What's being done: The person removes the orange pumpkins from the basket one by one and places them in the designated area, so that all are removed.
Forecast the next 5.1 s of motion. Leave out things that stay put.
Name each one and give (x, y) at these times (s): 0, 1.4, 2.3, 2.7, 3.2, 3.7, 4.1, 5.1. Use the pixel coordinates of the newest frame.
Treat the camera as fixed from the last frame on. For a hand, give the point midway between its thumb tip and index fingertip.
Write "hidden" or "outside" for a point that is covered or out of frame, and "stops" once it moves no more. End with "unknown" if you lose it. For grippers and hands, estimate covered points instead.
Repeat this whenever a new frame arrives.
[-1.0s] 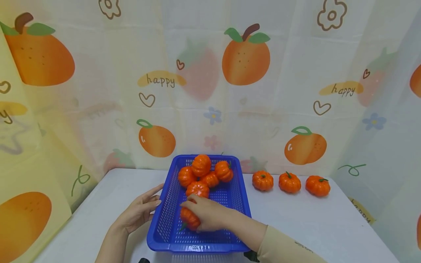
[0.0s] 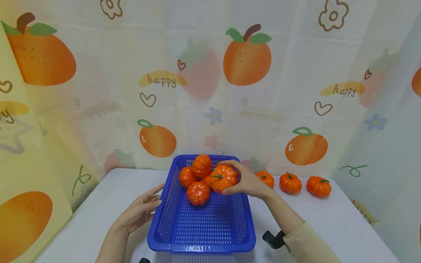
small orange pumpkin: (224, 179) (269, 194) (270, 202) stops
right hand: (217, 177) (267, 189) (268, 197) (269, 196) (273, 190) (267, 176) (245, 156) (202, 150)

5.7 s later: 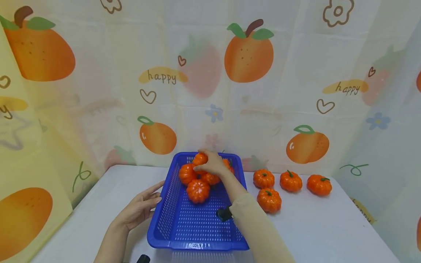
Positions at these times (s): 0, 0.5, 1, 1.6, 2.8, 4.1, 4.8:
small orange pumpkin: (201, 162) (203, 164) (203, 159) (207, 147) (238, 129) (297, 169) (300, 193)
right hand: (193, 158) (196, 161) (198, 154) (205, 143) (236, 127) (296, 166) (298, 190)

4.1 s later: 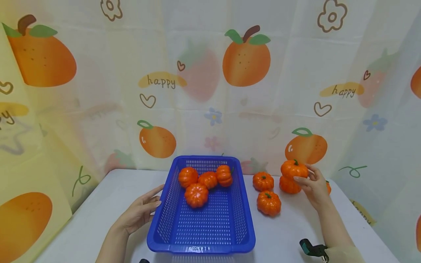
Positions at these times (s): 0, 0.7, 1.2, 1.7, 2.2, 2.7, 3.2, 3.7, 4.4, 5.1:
small orange pumpkin: (294, 171) (298, 195) (296, 203) stops
right hand: (294, 168) (297, 192) (295, 201) (296, 204) (296, 203) (299, 195) (296, 176) (275, 154) (225, 142) (194, 159)

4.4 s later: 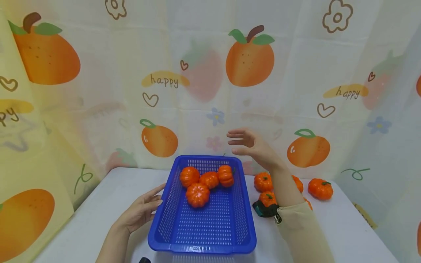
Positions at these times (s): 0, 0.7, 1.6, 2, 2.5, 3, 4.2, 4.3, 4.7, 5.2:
small orange pumpkin: (198, 194) (198, 194) (197, 196) (198, 209) (201, 206) (193, 180) (216, 156) (220, 154) (236, 151) (266, 155)
right hand: (227, 142) (195, 158) (192, 188) (192, 200) (196, 199) (190, 178) (215, 151) (219, 150) (235, 149) (265, 153)

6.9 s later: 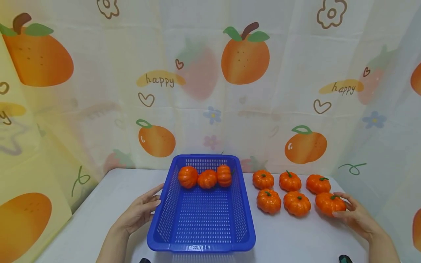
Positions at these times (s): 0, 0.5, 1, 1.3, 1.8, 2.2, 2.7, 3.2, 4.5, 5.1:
right hand: (327, 201) (325, 202) (326, 202) (328, 193) (330, 176) (310, 160) (265, 143) (229, 139) (211, 169) (215, 178)

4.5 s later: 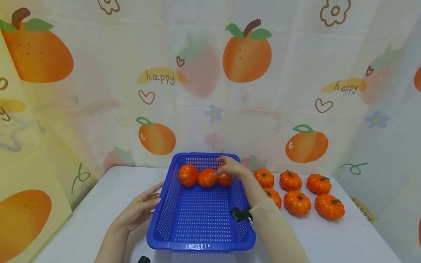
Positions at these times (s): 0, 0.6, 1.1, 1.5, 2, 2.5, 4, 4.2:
small orange pumpkin: (224, 175) (224, 180) (223, 184) (218, 174) (216, 154) (228, 143) (273, 184) (273, 195)
right hand: (211, 168) (215, 176) (216, 182) (210, 170) (212, 149) (222, 136) (266, 182) (269, 192)

